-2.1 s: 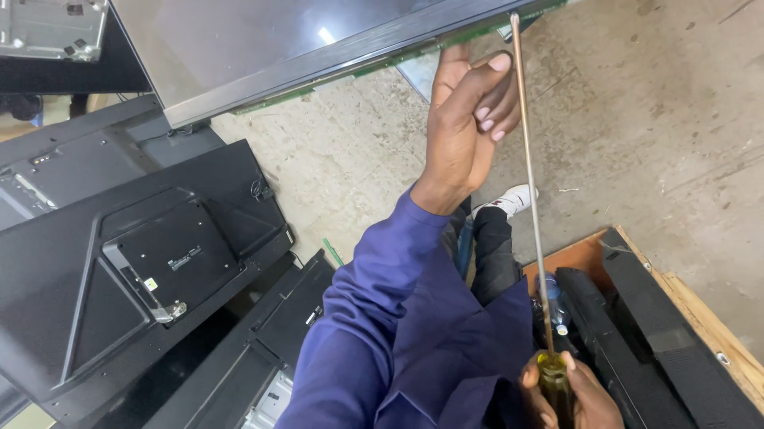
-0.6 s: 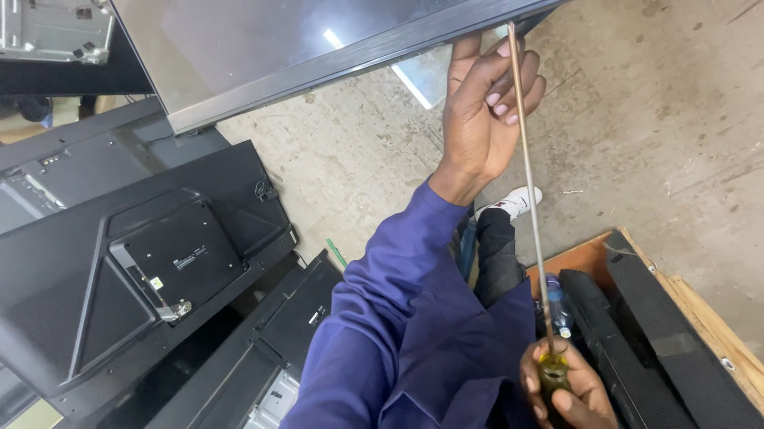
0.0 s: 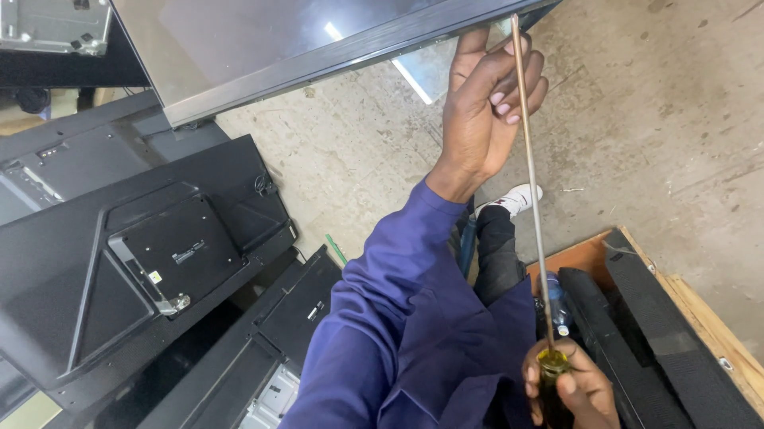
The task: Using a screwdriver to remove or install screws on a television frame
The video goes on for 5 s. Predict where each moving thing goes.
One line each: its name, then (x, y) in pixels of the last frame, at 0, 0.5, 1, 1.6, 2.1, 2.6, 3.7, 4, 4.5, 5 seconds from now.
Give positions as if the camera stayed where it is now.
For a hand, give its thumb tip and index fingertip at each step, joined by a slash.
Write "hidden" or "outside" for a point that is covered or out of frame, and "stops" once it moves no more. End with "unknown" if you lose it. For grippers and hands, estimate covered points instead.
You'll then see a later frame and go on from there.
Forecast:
long screwdriver with yellow-green handle: (537, 229) (539, 226) (540, 236) (543, 235) (542, 235) (543, 236) (537, 227) (535, 233) (567, 303) (585, 316)
small silver screw: (514, 17) (514, 20) (513, 23) (510, 18) (512, 20) (508, 20) (498, 17) (494, 29) (523, 131) (557, 140)
bunch of small black screws: hidden hidden hidden hidden hidden hidden hidden hidden (576, 120) (621, 137)
left hand: (519, 52)/(493, 71) (516, 49)/(482, 73) (518, 47)/(486, 77) (513, 46)/(478, 79) (515, 49)/(483, 76) (517, 49)/(489, 63) (508, 45)/(477, 83) (511, 70)/(484, 95) (524, 103)/(603, 44) (564, 129)/(646, 78)
right hand: (558, 378)/(546, 355) (564, 377)/(550, 355) (583, 367)/(536, 370) (584, 367)/(532, 379) (586, 383)/(540, 382) (585, 373)/(538, 387) (578, 385)/(548, 350) (577, 390)/(550, 353) outside/(592, 401) outside/(603, 412)

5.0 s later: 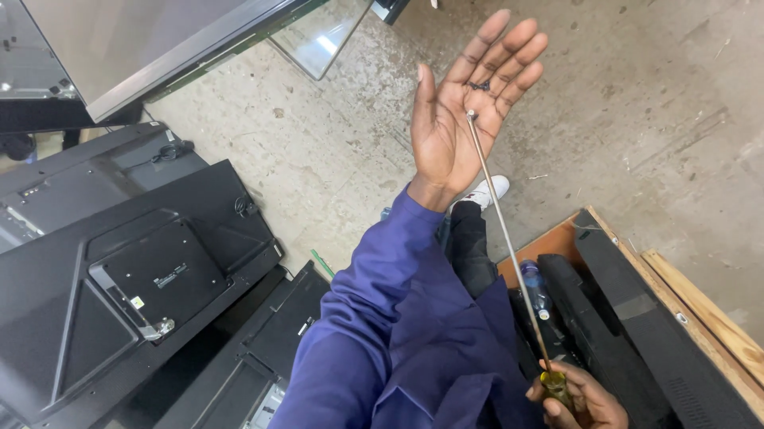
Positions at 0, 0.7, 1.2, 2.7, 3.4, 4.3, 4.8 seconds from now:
long screwdriver with yellow-green handle: (521, 274) (549, 265) (561, 263) (548, 176) (550, 149) (584, 150) (576, 174)
small silver screw: (470, 113) (535, 95) (558, 90) hidden hidden hidden hidden
left hand: (420, 80)/(495, 34) (531, 97)/(544, 94) (547, 86)/(557, 79) outside outside outside outside
right hand: (547, 399)/(544, 364) (583, 407)/(567, 364) (597, 413)/(578, 368) (601, 317)/(574, 295) (599, 291)/(576, 271) (607, 274)/(649, 261) (653, 313)/(604, 279)

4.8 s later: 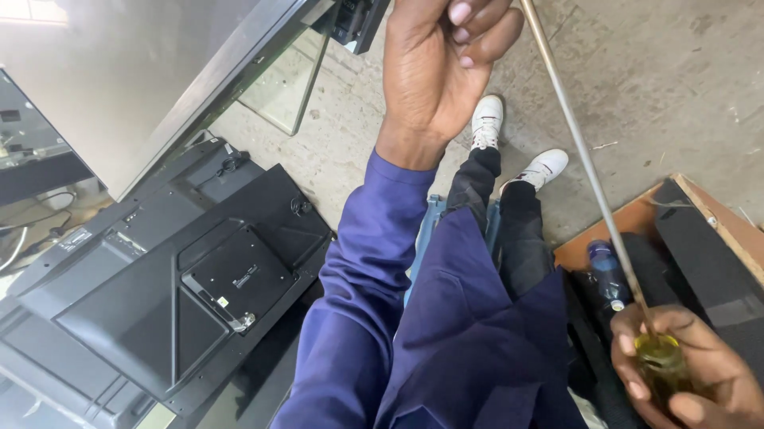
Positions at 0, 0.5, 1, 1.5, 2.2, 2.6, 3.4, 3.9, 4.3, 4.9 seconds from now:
long screwdriver with yellow-green handle: (600, 197) (595, 182) (551, 143) (573, 133) (601, 185) (594, 183) (612, 183) (606, 190) (604, 191) (598, 183)
left hand: outside/(440, 9) outside/(436, 17) outside/(414, 23) outside/(419, 17) outside/(442, 0) outside outside outside outside outside
right hand: (694, 392)/(640, 327) (634, 323)/(680, 300) (602, 273)/(574, 262) (606, 250)/(623, 227) (681, 376)/(585, 346) (646, 365)/(585, 351) (660, 355)/(662, 336) (674, 362)/(619, 345) (675, 355)/(609, 348) (614, 374)/(644, 349)

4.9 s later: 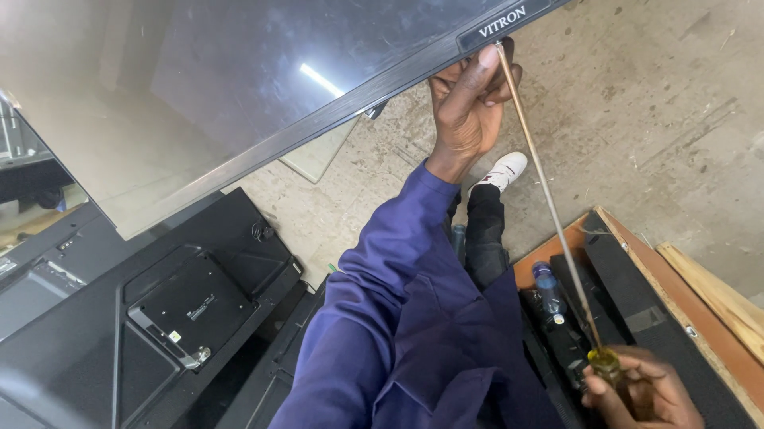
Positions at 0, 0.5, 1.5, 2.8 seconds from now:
long screwdriver with yellow-green handle: (560, 232) (587, 226) outside outside
left hand: (494, 58)/(477, 88) (491, 60)/(476, 76) (481, 73)/(462, 105) (490, 70)/(491, 86)
right hand: (581, 380)/(599, 359) (616, 358)/(600, 339) (496, 44)/(503, 46) (493, 42)/(498, 62)

